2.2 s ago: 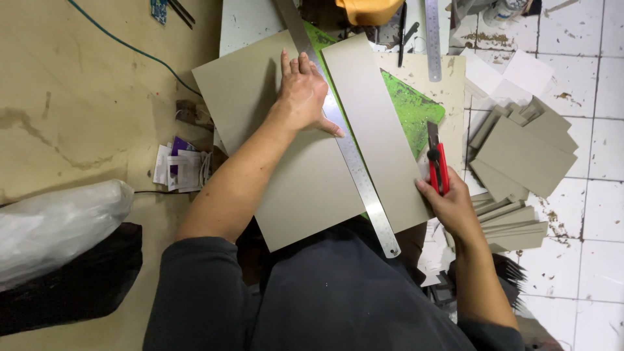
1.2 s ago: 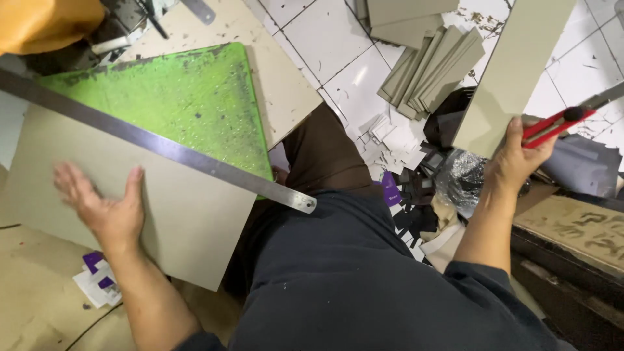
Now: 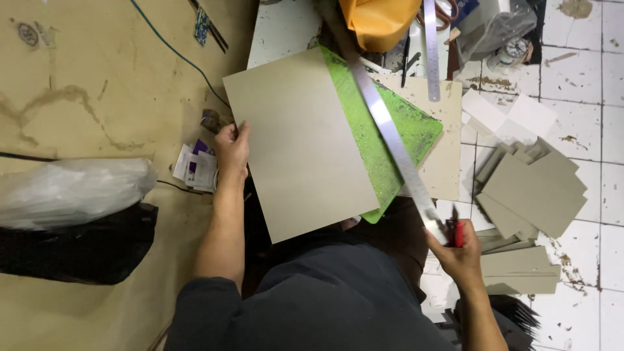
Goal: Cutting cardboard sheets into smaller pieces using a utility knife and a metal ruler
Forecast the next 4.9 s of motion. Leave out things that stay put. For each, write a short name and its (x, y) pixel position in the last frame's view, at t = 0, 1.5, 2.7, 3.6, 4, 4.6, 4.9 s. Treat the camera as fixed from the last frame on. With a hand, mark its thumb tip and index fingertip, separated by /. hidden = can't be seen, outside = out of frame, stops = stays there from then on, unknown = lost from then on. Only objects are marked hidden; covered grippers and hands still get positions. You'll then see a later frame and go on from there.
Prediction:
large grey cardboard sheet: (300, 144) (314, 155) (343, 158) (321, 143) (330, 147) (277, 110) (324, 103)
red utility knife: (455, 229) (421, 201) (444, 167) (321, 38) (337, 43) stops
long metal ruler: (385, 125) (412, 121) stops
left hand: (245, 124)/(237, 128) (279, 174)/(275, 182) (316, 195)/(316, 190) (289, 176)/(287, 179) (310, 182)/(308, 181) (237, 128)/(232, 130) (264, 96)/(291, 67)
right hand: (426, 231)/(445, 230) (396, 207)/(406, 207) (424, 171)/(438, 172) (319, 44)/(323, 28) (366, 116)/(370, 104) (361, 115)/(364, 93) (419, 146)/(449, 114)

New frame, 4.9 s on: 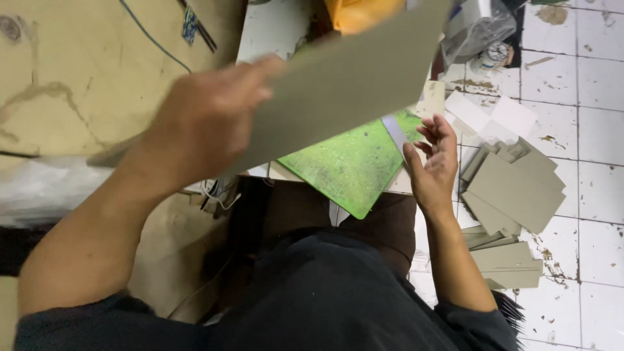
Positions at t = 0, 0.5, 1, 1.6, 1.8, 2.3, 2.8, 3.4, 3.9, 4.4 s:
large grey cardboard sheet: (312, 102) (315, 144) (314, 148) (314, 139) (318, 137) (319, 143) (315, 144) (302, 136) (296, 137) (297, 141)
short metal ruler: (413, 53) (413, 53) (413, 53) (438, 17) (470, 83) (427, 219) (456, 172) (408, 66) (416, 66) (416, 66)
left hand: (253, 96)/(280, 67) (300, 143)/(322, 129) (310, 147)/(322, 141) (307, 140)/(316, 135) (312, 136)/(319, 131) (317, 140)/(322, 130) (312, 140)/(333, 125) (328, 139)/(354, 127) (332, 139)/(355, 126) (336, 145)/(355, 131)
right hand: (405, 145)/(433, 114) (411, 173)/(431, 144) (427, 99)/(440, 82) (426, 72)/(441, 51) (455, 114)/(464, 95) (420, 247)/(430, 223) (447, 196)/(458, 177) (411, 101)/(421, 86) (405, 111)/(394, 118) (391, 126)/(377, 134)

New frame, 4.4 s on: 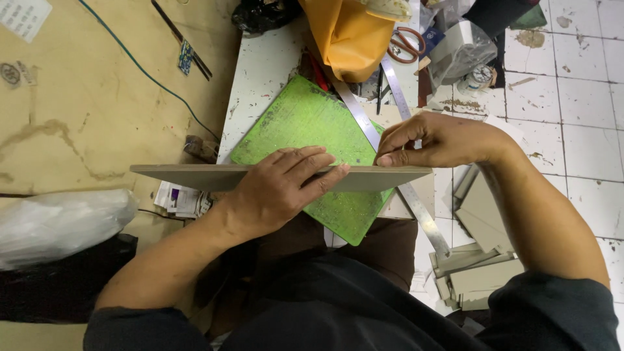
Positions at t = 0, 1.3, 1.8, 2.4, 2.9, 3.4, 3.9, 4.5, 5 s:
large grey cardboard sheet: (288, 178) (279, 171) (281, 165) (296, 165) (299, 179) (291, 177) (289, 172) (297, 166) (298, 164)
left hand: (326, 181)/(344, 168) (313, 174)/(344, 161) (313, 171)/(343, 157) (320, 168)/(347, 157) (314, 177)/(347, 166) (311, 172)/(314, 165) (290, 128)/(281, 129) (296, 127)/(292, 120) (298, 124)/(293, 117)
right hand: (379, 163)/(366, 169) outside outside (430, 180)/(426, 155) (401, 189)/(407, 168) (389, 186)/(385, 183) (383, 165)/(382, 170) (373, 149)/(376, 151) (356, 166)/(359, 153)

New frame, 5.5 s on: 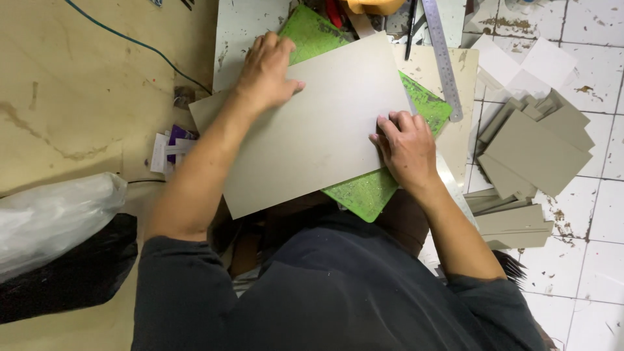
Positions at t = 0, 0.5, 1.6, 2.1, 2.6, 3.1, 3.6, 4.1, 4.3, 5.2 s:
large grey cardboard sheet: (304, 125) (310, 120) (310, 130) (315, 121) (313, 119) (310, 117) (312, 121) (310, 120) (309, 120) (325, 116)
long metal ruler: (419, 132) (423, 134) (538, 203) (373, 164) (362, 129) (351, 122) (377, 130) stops
left hand: (303, 86)/(291, 50) (338, 119)/(325, 86) (335, 117)/(324, 81) (300, 105)/(301, 83) (313, 104)/(314, 85) (316, 103)/(315, 84) (241, 117)/(221, 95) (224, 160)/(214, 147) (224, 160)/(215, 148) (238, 154)/(228, 139)
right hand: (373, 134)/(380, 119) (405, 165)/(424, 136) outside/(622, 337) (440, 287)/(453, 259) (390, 239)/(406, 211) (372, 224)/(385, 198) (452, 151)/(468, 136) (449, 116)/(457, 99) (449, 112)/(456, 97) (439, 134)/(443, 119)

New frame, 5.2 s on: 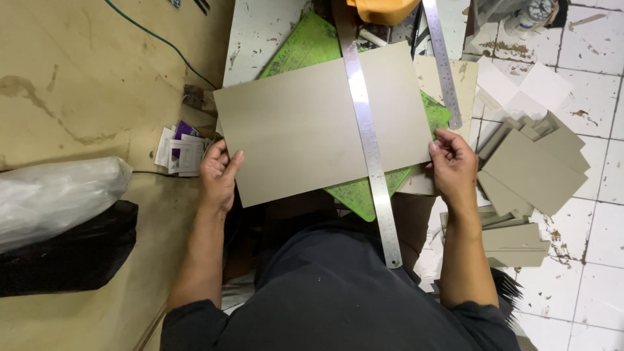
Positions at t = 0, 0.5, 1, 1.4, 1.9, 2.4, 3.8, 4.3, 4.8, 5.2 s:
long metal ruler: (366, 127) (366, 127) (366, 127) (366, 127) (366, 127) (390, 130) (385, 125) (387, 125) (384, 126) (387, 116)
short metal ruler: (441, 60) (441, 60) (441, 60) (441, 60) (441, 60) (444, 52) (449, 102) (448, 95) (497, 127) (458, 147)
left hand: (241, 152)/(233, 138) (232, 107)/(210, 92) (238, 119)/(234, 115) (265, 121)/(244, 100) (363, 146)/(352, 98) (381, 151)/(381, 105) (373, 167)/(357, 82) (373, 168)/(355, 83) (378, 168)/(355, 84) (382, 165)/(355, 80)
right hand: (435, 144)/(439, 131) (444, 137)/(453, 118) (445, 132)/(452, 112) (459, 128)/(476, 111) (451, 109)/(467, 95) (453, 104)/(461, 94) (456, 174)/(456, 152) (457, 167)/(457, 145) (549, 155)/(548, 161) (501, 134)/(510, 136)

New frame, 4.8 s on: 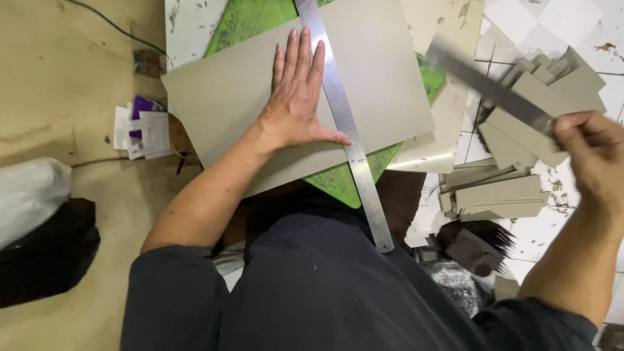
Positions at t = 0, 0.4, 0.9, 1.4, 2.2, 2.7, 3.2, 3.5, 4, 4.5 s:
short metal ruler: (495, 93) (444, 116) (446, 105) (450, 103) (452, 100) (453, 100) (453, 101) (452, 102) (501, 29) (438, 18)
left hand: (353, 146)/(320, 42) (357, 144)/(320, 37) (353, 141)/(319, 37) (355, 144)/(319, 37) (356, 143)/(319, 37) (356, 144)/(320, 37) (356, 143)/(320, 37) (356, 143)/(320, 37) (354, 143)/(337, 44) (356, 142)/(335, 42)
right hand: (557, 121)/(555, 127) (502, 95)/(513, 98) (491, 94)/(510, 102) (492, 96)/(517, 102) (491, 96)/(516, 99) (490, 95)/(515, 100) (490, 96)/(515, 101) (490, 97)/(515, 100) (535, 68)/(534, 78) (459, 104)/(470, 77)

